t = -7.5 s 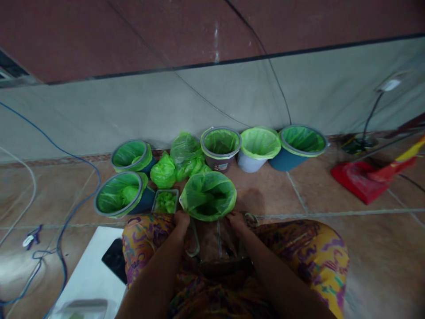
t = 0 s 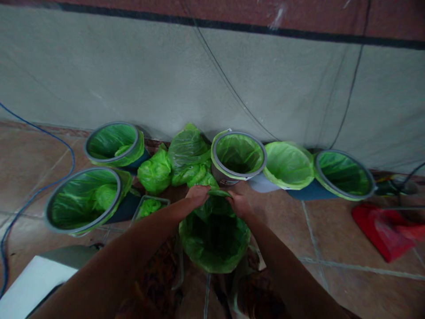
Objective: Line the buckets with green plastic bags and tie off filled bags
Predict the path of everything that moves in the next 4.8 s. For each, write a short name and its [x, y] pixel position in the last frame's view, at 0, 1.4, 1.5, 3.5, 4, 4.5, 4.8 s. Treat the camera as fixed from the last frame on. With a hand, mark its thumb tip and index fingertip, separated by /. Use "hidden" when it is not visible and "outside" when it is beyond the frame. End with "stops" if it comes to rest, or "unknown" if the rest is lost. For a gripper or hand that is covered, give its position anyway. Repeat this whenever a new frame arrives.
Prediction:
bucket lined with a green plastic bag: [214, 232] [214, 224] [214, 225] [216, 224] [220, 214] [218, 220] [218, 221]
left hand: [208, 196]/[209, 192] [198, 199]/[197, 195] [200, 204]/[197, 190] [204, 195]/[210, 187] [204, 186]/[203, 175] [213, 182]/[212, 186] [215, 187]/[211, 186]
right hand: [227, 197]/[223, 193] [231, 198]/[231, 190] [230, 198]/[233, 188] [232, 194]/[230, 191] [249, 213]/[247, 214] [248, 212]/[253, 209] [235, 189]/[231, 187]

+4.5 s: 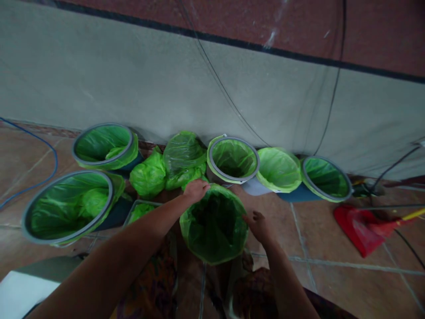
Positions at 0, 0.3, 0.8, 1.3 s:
right hand: [243, 215]/[247, 212] [230, 193]/[227, 191] [231, 200]/[229, 196] [239, 219]/[244, 215]

